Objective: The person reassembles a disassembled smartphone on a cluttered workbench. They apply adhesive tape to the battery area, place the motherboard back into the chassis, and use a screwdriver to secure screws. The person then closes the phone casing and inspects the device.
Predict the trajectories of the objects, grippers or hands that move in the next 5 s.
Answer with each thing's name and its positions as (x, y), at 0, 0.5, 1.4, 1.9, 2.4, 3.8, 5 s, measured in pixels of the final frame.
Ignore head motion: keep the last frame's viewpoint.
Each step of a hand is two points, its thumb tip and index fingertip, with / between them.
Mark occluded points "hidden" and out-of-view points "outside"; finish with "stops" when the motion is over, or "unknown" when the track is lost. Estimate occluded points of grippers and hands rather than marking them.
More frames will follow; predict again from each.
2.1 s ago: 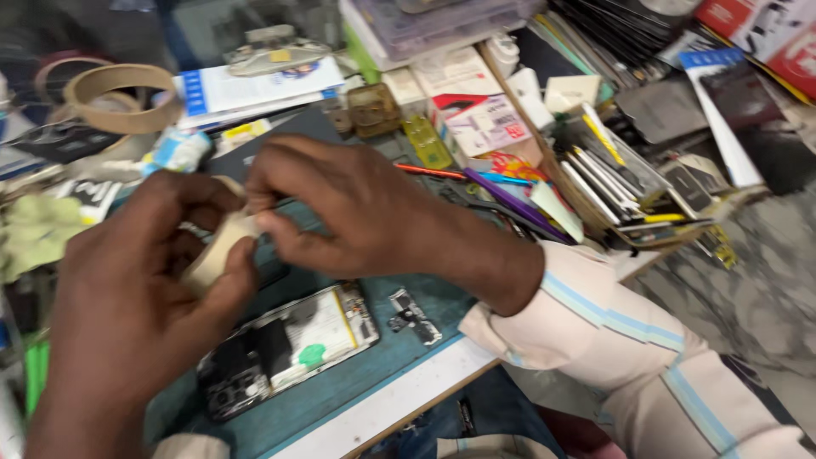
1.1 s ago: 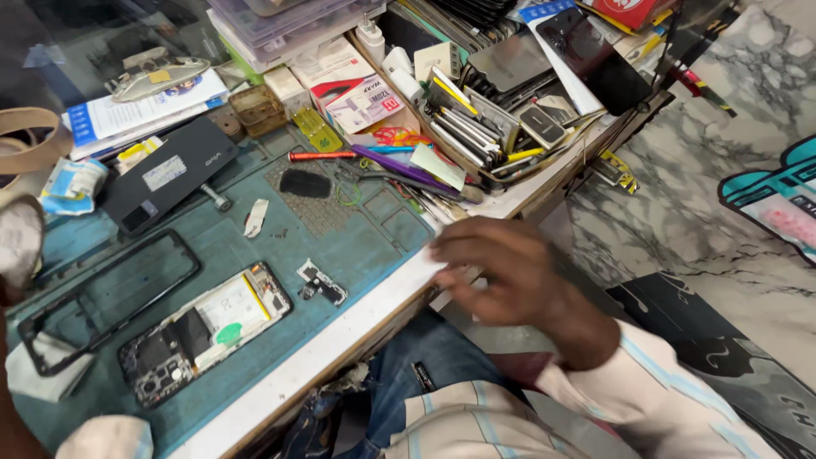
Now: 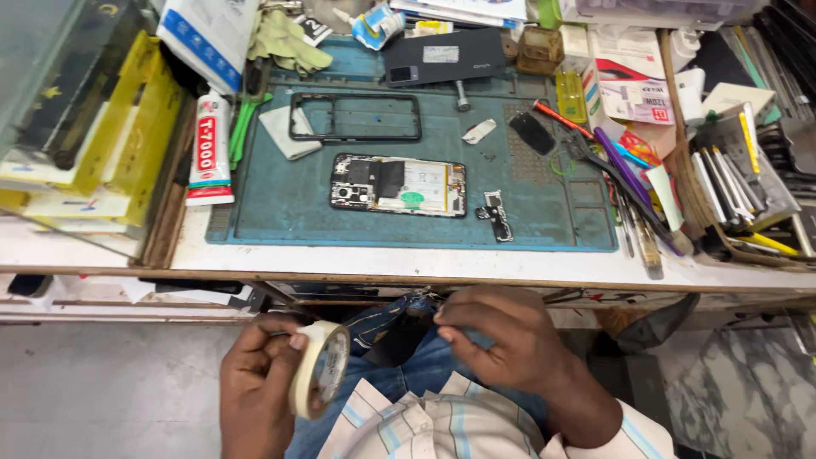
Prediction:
cream masking tape roll: (320, 370) (283, 385) (283, 386) (306, 363) (326, 346) (334, 326) (344, 326)
left hand: (301, 338)/(303, 332) (262, 350)/(264, 346) (260, 366)/(267, 350) (293, 361)/(289, 335) (279, 328)/(316, 302) (340, 341)/(323, 290) (354, 341)/(307, 291)
right hand: (450, 330)/(451, 318) (253, 277)/(262, 265) (51, 109)/(63, 111) (326, 340)/(323, 332) (347, 359)/(341, 346) (376, 340)/(368, 329) (378, 344)/(376, 347)

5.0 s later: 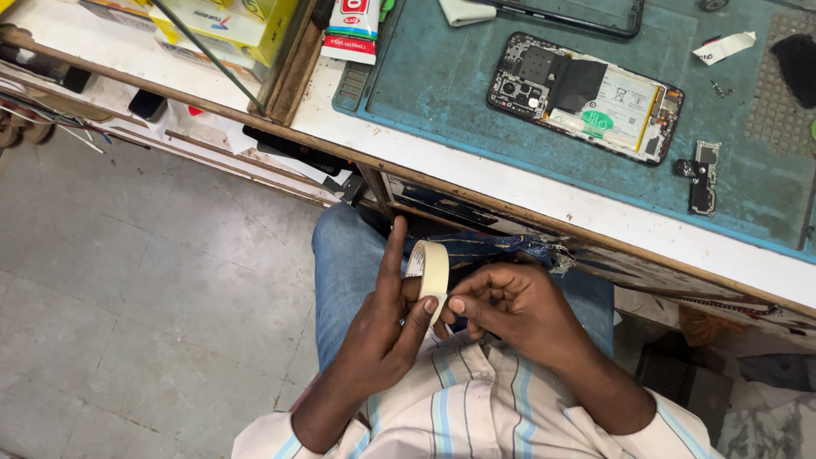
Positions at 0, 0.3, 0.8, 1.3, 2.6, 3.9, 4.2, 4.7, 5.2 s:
cream masking tape roll: (428, 277) (434, 278) (435, 280) (427, 293) (424, 293) (408, 291) (412, 292) (424, 295) (424, 295)
small thin metal blade: hidden hidden hidden (484, 277) hidden hidden (436, 321) (438, 320) (457, 305)
left hand: (435, 297)/(396, 222) (438, 303)/(396, 226) (439, 306)/(398, 228) (428, 317)/(393, 240) (431, 333)/(383, 258) (421, 333)/(358, 252) (427, 339)/(368, 260) (433, 335)/(378, 258) (439, 338)/(382, 257)
right hand: (458, 305)/(453, 305) (458, 307)/(457, 308) (462, 306)/(457, 309) (499, 287)/(496, 288) (450, 329)/(451, 331) (458, 329)/(460, 325) (448, 333)/(448, 328) (452, 329)/(453, 324) (473, 314)/(472, 309)

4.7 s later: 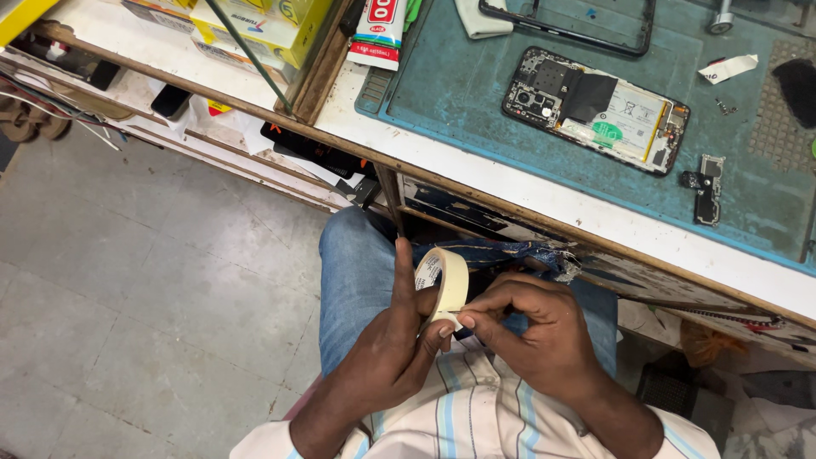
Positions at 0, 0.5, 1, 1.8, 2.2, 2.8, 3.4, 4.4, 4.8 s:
cream masking tape roll: (442, 284) (443, 283) (428, 278) (416, 270) (417, 271) (427, 269) (429, 271) (387, 236) (378, 237)
small piece of masking tape: hidden (458, 326) (444, 318) (459, 309) (466, 303) (458, 299) (457, 307) (407, 235) (398, 248)
small thin metal blade: (455, 311) (475, 297) hidden hidden (471, 288) hidden hidden hidden hidden
left hand: (450, 326)/(398, 244) (456, 329)/(402, 243) (451, 312)/(411, 228) (461, 315)/(445, 250) (451, 308)/(451, 283) (454, 304)/(457, 284) (457, 317)/(454, 295) (405, 245)/(408, 247) (390, 256)/(392, 254)
right hand: (469, 321)/(470, 316) (491, 307)/(490, 302) (499, 313)/(498, 304) (481, 315)/(491, 313) (488, 302)/(496, 302) (480, 298)/(483, 296) (469, 309)/(473, 302) (494, 282)/(480, 264) (429, 315)/(418, 307)

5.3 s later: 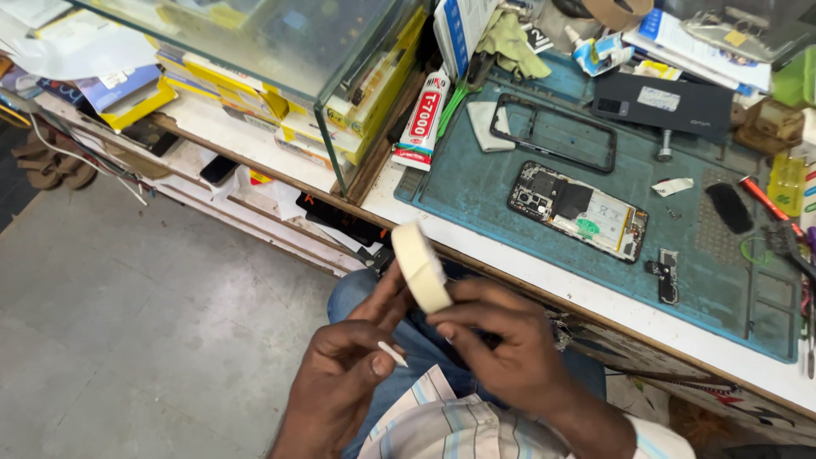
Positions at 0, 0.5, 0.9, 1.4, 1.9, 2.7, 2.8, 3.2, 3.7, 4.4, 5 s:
cream masking tape roll: (421, 268) outside outside outside outside outside outside outside outside hidden hidden
small piece of masking tape: (393, 353) (336, 248) (250, 120) (243, 61) (339, 225) (440, 285) (445, 283) (336, 279) (441, 269) (492, 257) (508, 236)
small thin metal blade: hidden hidden hidden outside (417, 161) (509, 313) (527, 307) hidden hidden (519, 258) (542, 245)
left hand: (390, 357)/(392, 348) (326, 261)/(333, 258) (247, 126)/(263, 134) (228, 67)/(252, 92) (334, 231)/(345, 235) (435, 295)/(438, 295) (440, 294)/(442, 294) (333, 294)/(334, 295) (437, 283)/(441, 282) (490, 259)/(494, 277) (507, 239)/(515, 255)
right hand: (441, 330)/(436, 316) (414, 29)/(422, 15) outside outside (458, 150)/(443, 121) (536, 322)/(528, 306) (549, 309)/(541, 298) (426, 428)/(424, 430) (528, 364)/(528, 371) (538, 261)/(535, 254) (563, 241)/(563, 236)

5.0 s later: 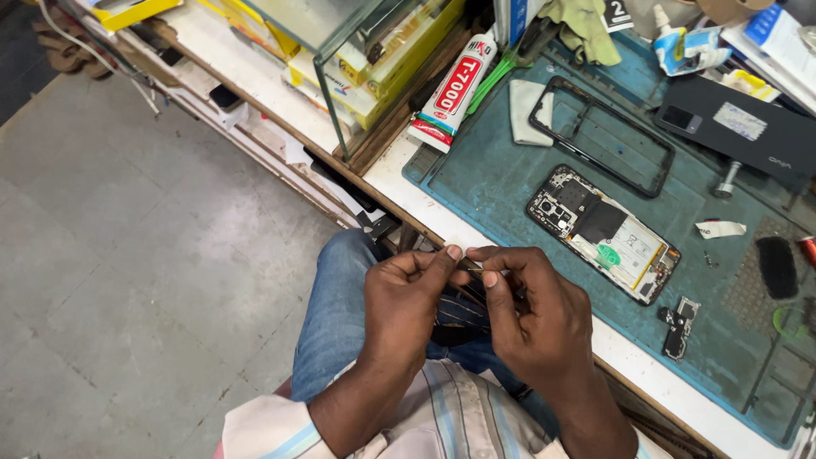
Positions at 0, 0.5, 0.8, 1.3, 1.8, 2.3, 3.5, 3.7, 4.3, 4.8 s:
left hand: (452, 251)/(458, 265) (463, 246)/(468, 263) (453, 244)/(456, 263) (451, 242)/(451, 251) (450, 234)/(444, 252) stops
right hand: (492, 270)/(494, 266) (504, 267)/(503, 259) (502, 266)/(498, 255) (495, 266)/(495, 260) (493, 248)/(494, 241) (481, 241)/(484, 234) (476, 240)/(474, 224) (468, 241)/(465, 226) (463, 242)/(457, 227) (465, 243)/(459, 228)

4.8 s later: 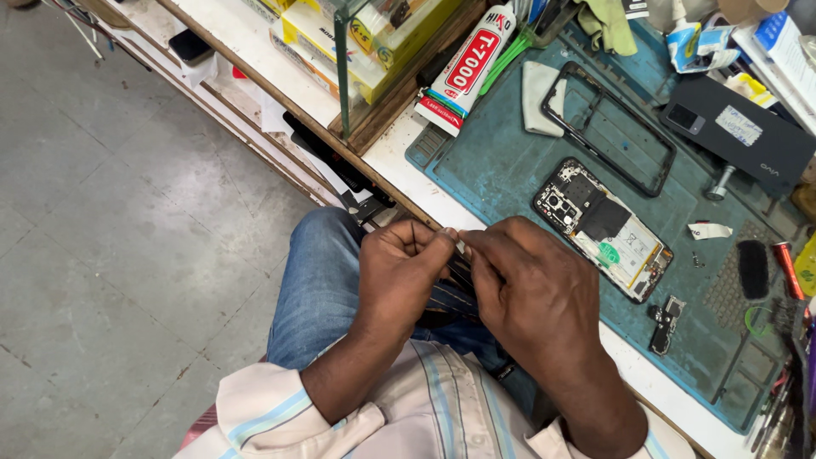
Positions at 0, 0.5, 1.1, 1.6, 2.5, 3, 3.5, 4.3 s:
small piece of masking tape: (460, 242) (462, 242) (464, 242) (464, 241) (474, 285) (484, 298) (446, 267) (427, 247)
left hand: (451, 230)/(445, 252) (453, 231)/(446, 254) (456, 229)/(449, 253) (455, 229)/(446, 251) (457, 284)/(460, 284) (470, 298)/(470, 302) (430, 268)/(435, 268) (429, 303)/(418, 251)
right hand: (474, 252)/(468, 236) (481, 258)/(475, 245) (486, 266)/(480, 250) (489, 274)/(483, 254) (505, 295)/(495, 281) (501, 307)/(501, 300) (517, 287)/(514, 276) (677, 331)/(688, 300)

